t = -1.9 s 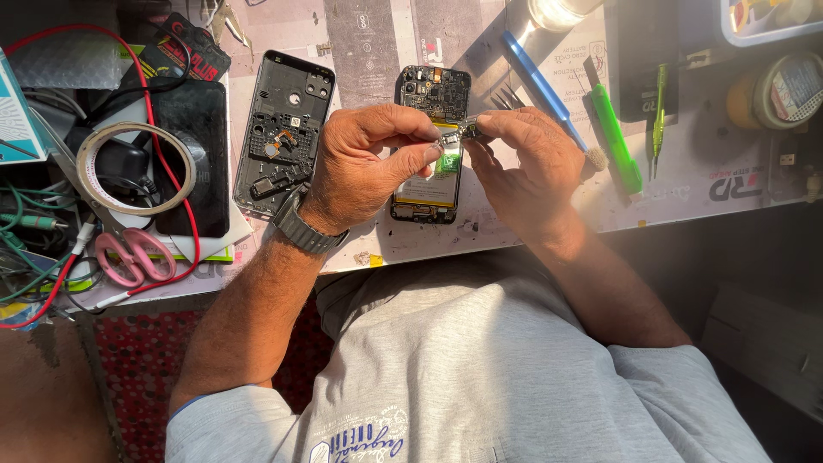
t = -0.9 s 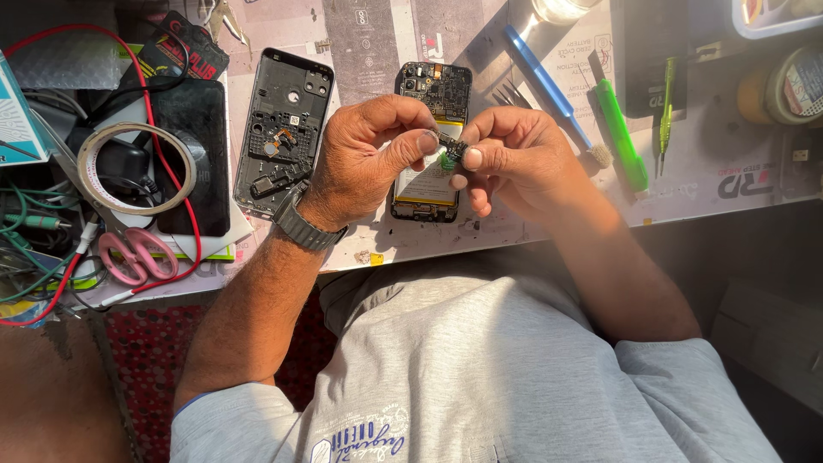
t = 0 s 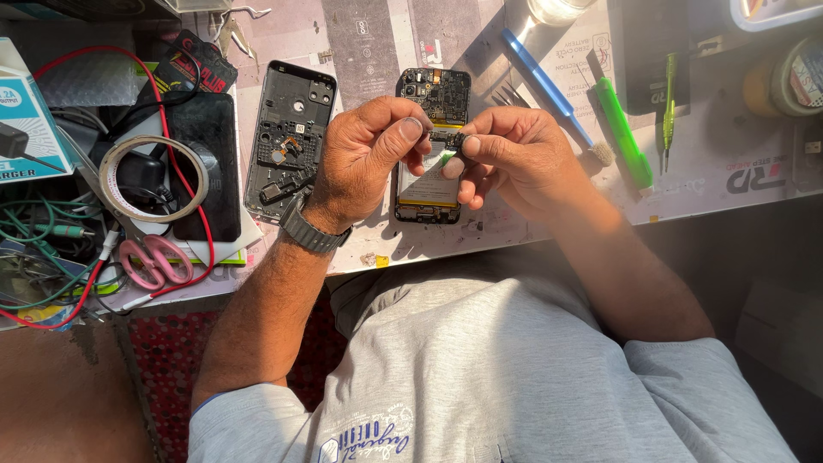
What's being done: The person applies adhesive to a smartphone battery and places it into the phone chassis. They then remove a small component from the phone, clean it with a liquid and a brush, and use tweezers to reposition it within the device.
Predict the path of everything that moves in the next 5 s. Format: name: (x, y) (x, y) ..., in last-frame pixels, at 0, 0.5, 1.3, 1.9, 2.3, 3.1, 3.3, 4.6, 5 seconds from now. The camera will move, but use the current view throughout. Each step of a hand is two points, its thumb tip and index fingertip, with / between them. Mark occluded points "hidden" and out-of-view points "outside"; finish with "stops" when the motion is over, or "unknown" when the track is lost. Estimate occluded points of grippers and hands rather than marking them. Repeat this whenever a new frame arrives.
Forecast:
small circuit board: (449, 139) (457, 138) (449, 146) (447, 138) (443, 140) (428, 107) (418, 108) (435, 135) (432, 134)
clear spray bottle: (561, 9) (561, 9) (561, 9) (561, 9) (561, 9) outside outside (511, 179) (556, 111)
left hand: (411, 126)/(427, 130) (434, 158)/(437, 143) (433, 160)/(433, 143) (434, 158)/(436, 133) (437, 151)/(440, 124) (419, 107)/(430, 90) (415, 105)/(426, 88) (425, 133)/(439, 117) (424, 135)/(437, 119)
right hand: (474, 143)/(464, 144) (476, 141)/(468, 126) (467, 156)/(464, 125) (472, 142)/(461, 146) (465, 139)/(457, 158) outside outside (483, 195)/(485, 103) (518, 126)/(588, 24)

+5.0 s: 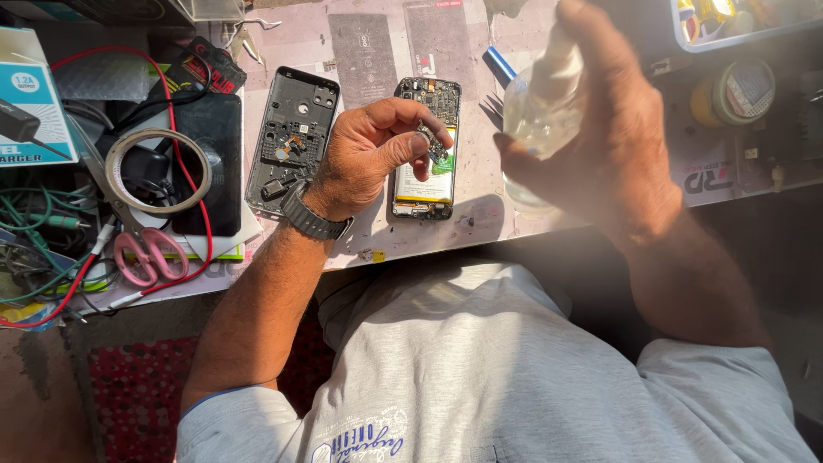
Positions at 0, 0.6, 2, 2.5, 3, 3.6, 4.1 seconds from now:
small circuit board: (432, 143) (433, 141) (436, 144) (435, 154) (434, 160) (434, 163) (440, 163)
clear spray bottle: (543, 122) (540, 2) stops
blue toothbrush: (500, 66) (500, 66) (500, 183) (501, 157) (498, 161) (503, 166) (503, 157)
left hand: (424, 143)/(437, 129) (424, 136)/(436, 119) (427, 138)/(441, 125) (427, 150)/(441, 141) (429, 157)/(444, 154) (430, 154)/(445, 154) (431, 153)/(454, 146)

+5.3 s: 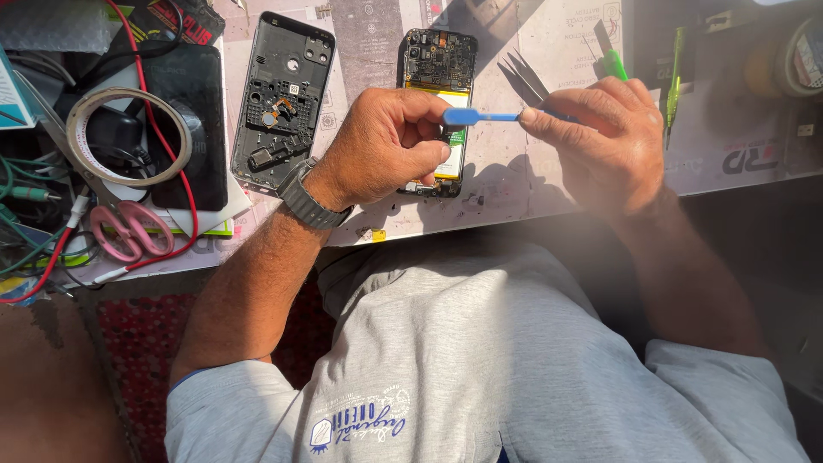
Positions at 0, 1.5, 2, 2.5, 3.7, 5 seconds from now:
small circuit board: (449, 130) (447, 119) (436, 85) (442, 91) (439, 80) (455, 101)
blue toothbrush: (521, 117) (518, 132) (516, 116) (508, 125) (532, 101) (510, 107)
left hand: (446, 151)/(462, 131) (441, 121)/(451, 115) (427, 88)/(441, 87) (426, 93)/(437, 89) (429, 84)/(439, 82) (448, 110)/(448, 90)
right hand: (548, 126)/(522, 118) (543, 141)/(519, 128) (540, 139)/(514, 119) (546, 141)/(518, 116) (535, 119)/(530, 97) (493, 118)/(506, 67)

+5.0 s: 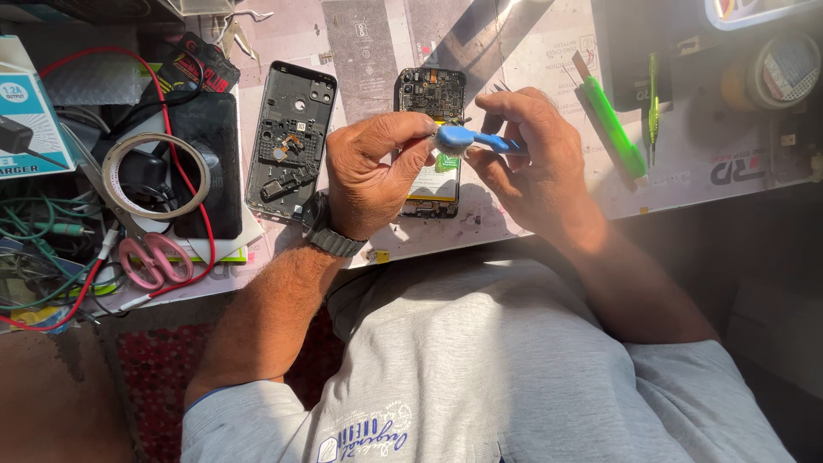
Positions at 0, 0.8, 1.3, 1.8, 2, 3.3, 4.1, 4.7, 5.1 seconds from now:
small circuit board: (438, 136) (424, 135) (430, 132) (428, 129) (427, 133) (426, 133) (425, 125) (465, 148) (461, 160)
blue toothbrush: (489, 140) (486, 154) (509, 143) (493, 143) (489, 148) (489, 149) (498, 128) (537, 98) (535, 104)
left hand: (433, 145)/(432, 128) (419, 141)/(416, 129) (422, 143)/(419, 132) (424, 145)/(420, 134) (424, 143)/(419, 134) (425, 143)/(417, 136) (418, 141)/(413, 129) (457, 182)/(457, 140) (452, 200)/(464, 139)
right hand: (475, 150)/(481, 106) (489, 156)/(490, 151) (508, 139)/(511, 160) (497, 146)/(499, 155) (497, 147)/(495, 148) (486, 157)/(492, 154) (499, 151)/(501, 114) (488, 145)/(483, 128) (487, 152)/(490, 111)

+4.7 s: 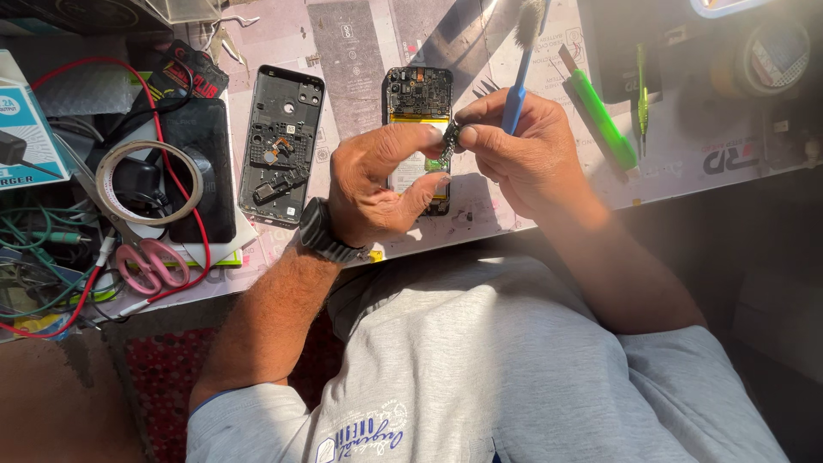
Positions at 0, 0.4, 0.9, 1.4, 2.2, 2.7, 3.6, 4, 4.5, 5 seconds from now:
small circuit board: (449, 141) (445, 154) (428, 136) (425, 142) (435, 154) (438, 157) (441, 160) (436, 151) stops
blue toothbrush: (518, 87) (517, 93) (495, 164) (495, 161) (507, 150) (505, 151) (513, 146) (521, 140) (508, 134) (526, 138)
left hand: (443, 177)/(438, 134) (439, 195)/(448, 132) (425, 170)/(430, 112) (419, 172)/(427, 118) (426, 175)/(439, 126) (431, 178)/(443, 128) (432, 180)/(444, 132) (430, 177)/(443, 125) stops
right hand: (472, 137)/(467, 121) (470, 145)/(472, 103) (496, 170)/(485, 143) (500, 170)/(493, 144) (511, 152)/(505, 128) (515, 146)/(505, 125) (519, 140)/(514, 119) (527, 142)/(524, 117) (506, 140)/(502, 116) (528, 140)/(526, 115)

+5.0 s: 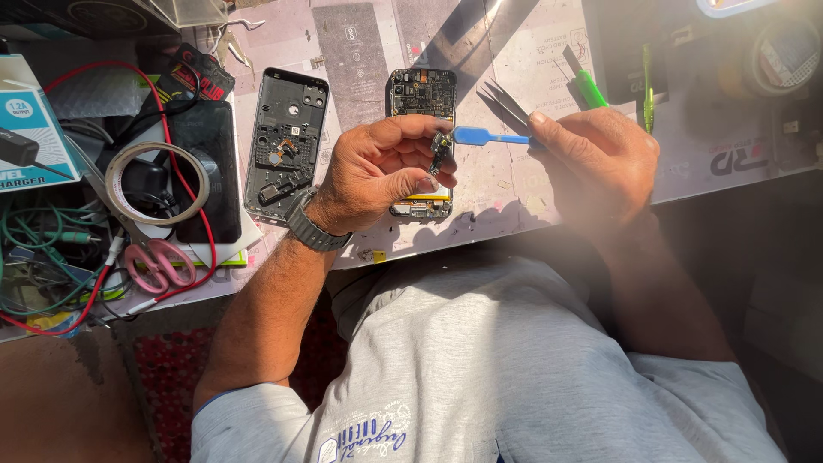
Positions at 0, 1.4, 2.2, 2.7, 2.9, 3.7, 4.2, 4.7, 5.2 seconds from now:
small circuit board: (440, 150) (440, 154) (437, 156) (436, 154) (437, 150) (437, 146) (422, 132) (418, 131) (458, 159)
blue toothbrush: (530, 140) (504, 155) (499, 154) (497, 156) (512, 151) (507, 137) (578, 92) (575, 118) (575, 118)
left hand: (430, 177)/(443, 128) (430, 178)/(443, 125) (430, 178)/(443, 126) (431, 178)/(442, 125) (428, 174)/(442, 125) (429, 175)/(442, 122) (418, 163)/(431, 115) (425, 147)/(435, 104) (413, 145)/(396, 108)
right hand: (532, 142)/(530, 117) (509, 159)/(508, 127) (504, 155)/(502, 128) (504, 162)/(499, 130) (509, 158)/(508, 125) (506, 155)/(501, 121) (584, 102)/(590, 83) (438, 148)/(434, 99) (470, 156)/(461, 140)

